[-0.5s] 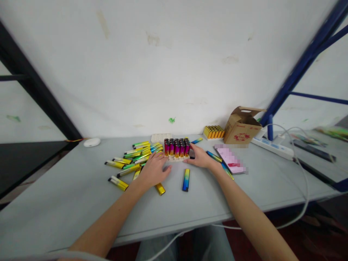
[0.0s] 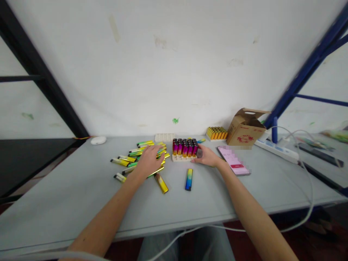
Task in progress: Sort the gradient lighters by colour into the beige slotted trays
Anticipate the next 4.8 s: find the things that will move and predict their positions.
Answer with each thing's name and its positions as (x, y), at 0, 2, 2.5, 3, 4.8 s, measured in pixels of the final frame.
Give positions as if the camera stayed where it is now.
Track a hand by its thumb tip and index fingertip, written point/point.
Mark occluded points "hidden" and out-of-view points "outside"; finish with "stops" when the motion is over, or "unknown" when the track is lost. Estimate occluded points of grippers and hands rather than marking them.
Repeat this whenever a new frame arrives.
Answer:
pink-orange gradient lighter: hidden hidden (182, 142) (182, 142) (156, 144)
left hand: (163, 155)/(164, 150) (172, 167)/(174, 160) (173, 168)/(173, 170) (164, 152)/(164, 155) (154, 133)/(157, 135)
right hand: (191, 161)/(191, 145) (188, 161)/(189, 144) (193, 169)/(189, 149) (193, 168)/(189, 149) (189, 163)/(189, 147)

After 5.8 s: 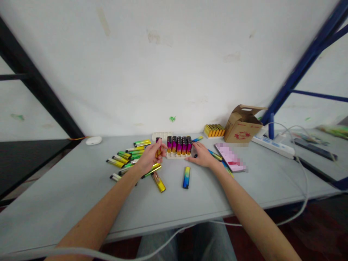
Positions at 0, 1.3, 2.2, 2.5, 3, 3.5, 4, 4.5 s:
pink-orange gradient lighter: (158, 147) (156, 147) (165, 147) (167, 148) (170, 150) (169, 148) hidden hidden
left hand: (163, 138)/(166, 148) (156, 139)/(158, 150) (169, 145)/(168, 143) (171, 150)/(170, 151) (173, 151)/(173, 151) (170, 151)/(171, 150) (169, 154)/(164, 145) (167, 159)/(168, 152)
right hand: (185, 159)/(189, 144) (186, 159)/(189, 146) (185, 159)/(188, 147) (185, 159)/(188, 146) (185, 159)/(186, 147) (184, 158)/(185, 147) (194, 145)/(192, 140) (186, 154)/(187, 143)

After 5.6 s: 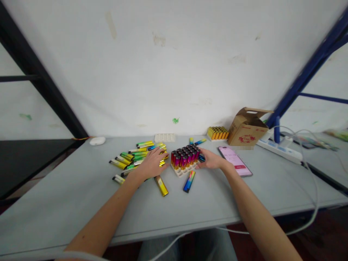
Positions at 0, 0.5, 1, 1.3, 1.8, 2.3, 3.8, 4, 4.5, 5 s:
beige slotted tray of pink lighters: (184, 161) (182, 160) (184, 151) stops
blue-yellow gradient lighter: (219, 158) (219, 158) (219, 158) (219, 158) (219, 158) (219, 158) (219, 158) (216, 157) (210, 155) (205, 153)
left hand: (167, 164)/(168, 155) (166, 160)/(168, 156) (158, 149)/(161, 149) (152, 146)/(155, 146) (149, 145)/(151, 146) (166, 159)/(162, 156) (166, 158)/(166, 157) (172, 161)/(173, 159) (174, 165)/(176, 160) (164, 152)/(165, 150)
right hand: (195, 169)/(189, 151) (192, 169)/(190, 149) (190, 161)/(193, 144) (188, 160)/(192, 144) (191, 159)/(194, 145) (197, 151)/(196, 147) (202, 153)/(202, 145) (200, 152)/(201, 147) (193, 158)/(196, 147) (204, 152)/(206, 152)

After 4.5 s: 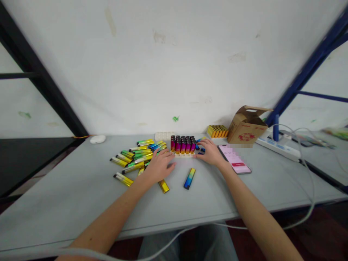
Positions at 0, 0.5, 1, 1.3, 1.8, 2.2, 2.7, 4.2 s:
blue-yellow gradient lighter: (210, 152) (205, 150) (208, 139) (193, 149) (179, 150) (165, 147) (165, 150) (164, 152)
left hand: (175, 163)/(177, 158) (164, 150)/(165, 148) (165, 149)/(166, 150) (183, 163)/(183, 160) (183, 156)/(183, 154) (167, 147)/(170, 148) (163, 142)/(170, 146) (163, 147)/(165, 154)
right hand: (193, 156)/(196, 145) (204, 150)/(206, 151) (204, 138)/(206, 134) (194, 146)/(193, 144) (202, 136)/(186, 138) (215, 132)/(197, 133) (214, 132)/(199, 133) (214, 134)/(200, 132)

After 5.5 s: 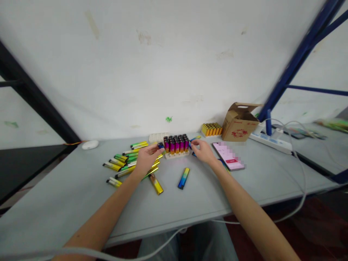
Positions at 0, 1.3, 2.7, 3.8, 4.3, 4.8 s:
blue-yellow gradient lighter: (161, 146) (166, 150) stops
blue-yellow gradient lighter: (191, 146) (191, 146) (194, 147) (203, 140) stops
left hand: (166, 150)/(164, 146) (167, 151)/(165, 148) (167, 155)/(170, 142) (146, 147)/(149, 145) (148, 148)/(150, 148) (150, 148)/(152, 150)
right hand: (191, 145)/(190, 146) (192, 145)/(191, 144) (196, 147)/(195, 148) (203, 132)/(203, 133) (199, 136)/(196, 134) (203, 132)/(204, 145)

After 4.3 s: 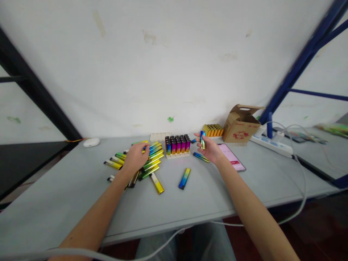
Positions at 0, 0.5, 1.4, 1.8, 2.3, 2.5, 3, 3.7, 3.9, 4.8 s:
blue-yellow gradient lighter: (203, 140) (204, 142) (203, 143) (201, 144) (199, 144) (198, 144) (198, 143) (187, 146) (175, 153) (170, 152)
left hand: (149, 147)/(151, 147) (152, 148)/(153, 149) (154, 151)/(155, 152) (154, 151)/(155, 151) (155, 151)/(156, 152) (155, 151)/(156, 153) (155, 151)/(156, 153) (157, 152)/(158, 153) (159, 153)/(160, 154) (159, 155)/(161, 156)
right hand: (201, 136)/(198, 135) (205, 132)/(205, 146) (203, 136)/(204, 147) (201, 137)/(203, 146) (198, 137)/(200, 147) (198, 137)/(199, 147) (197, 137)/(195, 139) (188, 148)/(191, 143) (178, 153)/(179, 148) (176, 149)/(178, 154)

